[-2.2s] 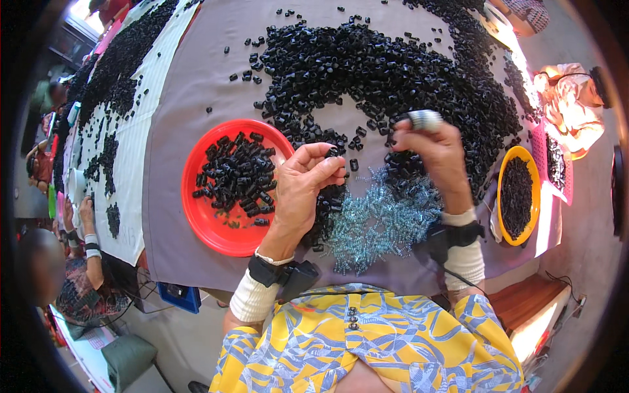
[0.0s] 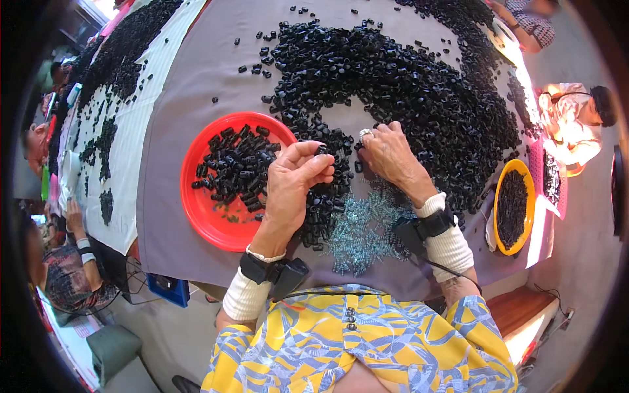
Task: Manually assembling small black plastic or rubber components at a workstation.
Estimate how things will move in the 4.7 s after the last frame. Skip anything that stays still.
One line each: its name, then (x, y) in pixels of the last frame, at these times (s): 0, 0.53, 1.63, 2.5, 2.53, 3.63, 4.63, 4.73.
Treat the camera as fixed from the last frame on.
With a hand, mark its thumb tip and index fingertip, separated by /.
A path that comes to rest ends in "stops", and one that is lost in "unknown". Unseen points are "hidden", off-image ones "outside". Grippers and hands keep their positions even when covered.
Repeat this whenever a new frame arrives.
small black plastic component: (322, 150) (336, 151) (350, 152) stops
left hand: (320, 156)/(318, 145) (333, 158)/(331, 148) (353, 157)/(351, 145) (353, 158)/(353, 142) (353, 158)/(353, 142) (348, 164)/(353, 146) stops
right hand: (364, 149)/(369, 148) (371, 146)/(374, 147) (371, 153)/(377, 149) (365, 156)/(372, 151) (366, 156)/(372, 151) (369, 168)/(374, 161) (355, 172)/(362, 159) (350, 168)/(361, 155)

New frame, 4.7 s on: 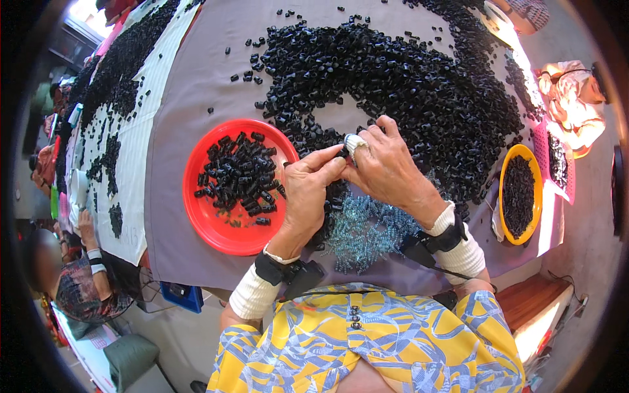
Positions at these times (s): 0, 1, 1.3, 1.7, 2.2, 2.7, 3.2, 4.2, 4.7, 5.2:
small black plastic component: (343, 153) hidden hidden (331, 154) (345, 149) (356, 156) (356, 158) (358, 163) (335, 188) hidden
left hand: (339, 159)/(341, 144) (314, 159)/(324, 155) (309, 156)/(319, 152) (317, 149)/(327, 148) (332, 152)/(335, 145) (341, 156)/(350, 153) (345, 160)/(353, 159) (337, 157)/(350, 165) (328, 190)/(336, 190) (232, 179)/(248, 177)
right hand: (344, 167)/(355, 153) (336, 116)/(343, 112) (331, 116)/(331, 112) (344, 162)/(346, 156) (345, 168)/(359, 150) (351, 169)/(363, 154) (353, 172)/(368, 159) (349, 175)/(367, 165) (330, 196)/(342, 186) (383, 133)/(388, 128)

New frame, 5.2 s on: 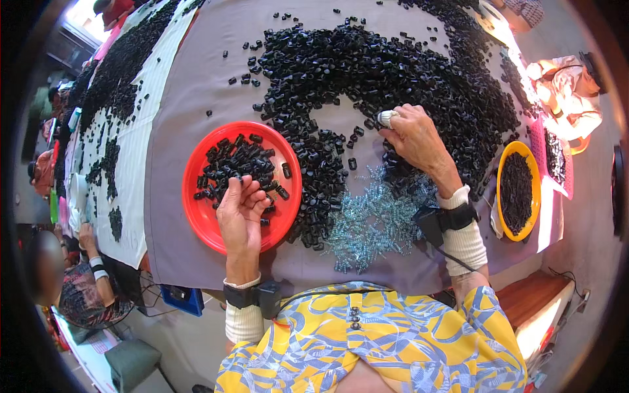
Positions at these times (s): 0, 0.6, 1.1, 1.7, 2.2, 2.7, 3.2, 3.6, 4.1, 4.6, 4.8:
small black plastic component: hidden hidden (331, 169) (300, 167) (317, 165) (337, 160) (348, 159) (349, 159) (339, 156) (315, 153) (313, 154)
left hand: (231, 181)/(247, 179) (310, 181)/(320, 181) (327, 172)/(331, 167) (299, 170)/(305, 159) (315, 169)/(321, 158) (337, 164)/(343, 154) (349, 164)/(351, 150) (348, 166)/(348, 153) (341, 163)/(340, 150) (314, 160)/(318, 148) (312, 160)/(315, 149)
right hand: (379, 133)/(384, 128) (367, 133)/(365, 127) (347, 180)/(350, 163) (373, 147)/(372, 144) (371, 167)/(373, 163) (365, 151)/(364, 150) (363, 152)/(355, 138) (358, 151)/(351, 137) (341, 149)/(342, 137) (351, 170)/(352, 164) (358, 166)/(355, 160)

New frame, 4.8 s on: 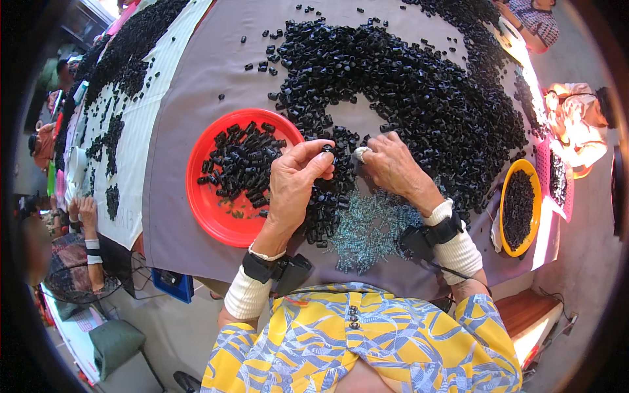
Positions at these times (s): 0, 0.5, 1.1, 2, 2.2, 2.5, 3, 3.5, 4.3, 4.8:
small black plastic component: (327, 149) (334, 151) (334, 151) (333, 150) (330, 150) (337, 149) (343, 150) (334, 146) (344, 146) (346, 147)
small black plastic cap: hidden hidden hidden hidden hidden (372, 135) (354, 151) (345, 147) (350, 144) (352, 144)
left hand: (326, 155)/(330, 144) (332, 156)/(336, 146) (333, 157)/(337, 147) (331, 155)/(335, 145) (330, 155)/(334, 145) (336, 154)/(341, 145) (342, 155)/(347, 145) (335, 153)/(337, 139) (344, 154)/(345, 139) (344, 157)/(345, 141)
right hand: (368, 166)/(366, 160) (365, 163)/(366, 159) (363, 158)/(371, 156) (383, 137)/(385, 136) (376, 135)/(375, 134) (373, 140)/(377, 134) (354, 164)/(363, 151) (350, 155)/(358, 152) (354, 153)/(366, 144) (358, 151)/(363, 142)

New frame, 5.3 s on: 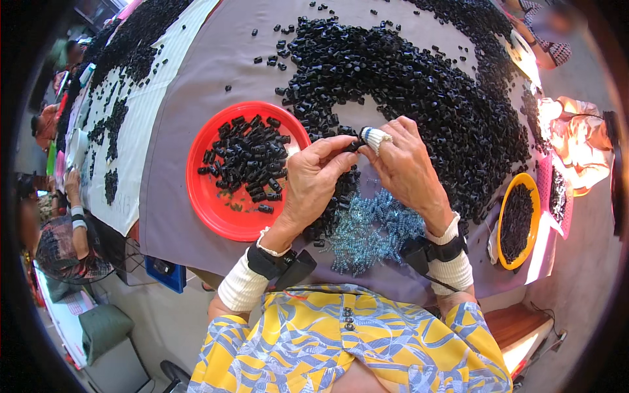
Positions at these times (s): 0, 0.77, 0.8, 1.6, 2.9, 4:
small black plastic component: (352, 147) (350, 153) (350, 154) (359, 146) (364, 161) (353, 182)
left hand: (351, 156)/(352, 138) (345, 161)/(349, 146) (345, 162)/(349, 146) (347, 147)/(355, 142) (337, 149)/(354, 159) (335, 180)/(346, 183)
right hand: (364, 152)/(372, 147) (370, 165)/(370, 158) (370, 165)/(370, 158) (354, 157)/(370, 151) (360, 170)/(380, 162) (343, 191)/(359, 180)

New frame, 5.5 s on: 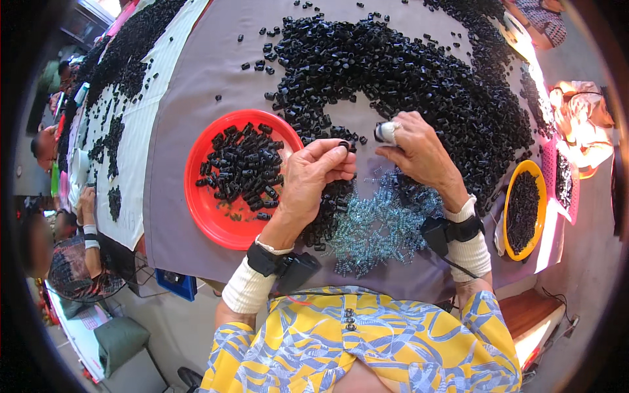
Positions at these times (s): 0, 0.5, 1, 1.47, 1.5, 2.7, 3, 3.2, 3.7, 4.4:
small black plastic component: (344, 145) (343, 158) (349, 162) (345, 153) (345, 153) (343, 144) (337, 142) stops
left hand: (338, 151)/(346, 146) (338, 163)/(343, 151) (347, 166)/(352, 153) (344, 160)/(347, 146) (343, 159)/(347, 146) (342, 149)/(346, 140) (340, 147)/(341, 137) (337, 147)/(338, 136) (341, 152)/(341, 135) (336, 157)/(333, 140)
right hand: (378, 156)/(385, 144) (374, 162)/(379, 155) (359, 161)/(363, 152) (348, 149)/(349, 139) (348, 149)/(350, 139) (354, 162)/(363, 152) (354, 159)/(364, 148) (352, 158)/(359, 149) (354, 146)/(360, 138) (352, 152)/(353, 143)

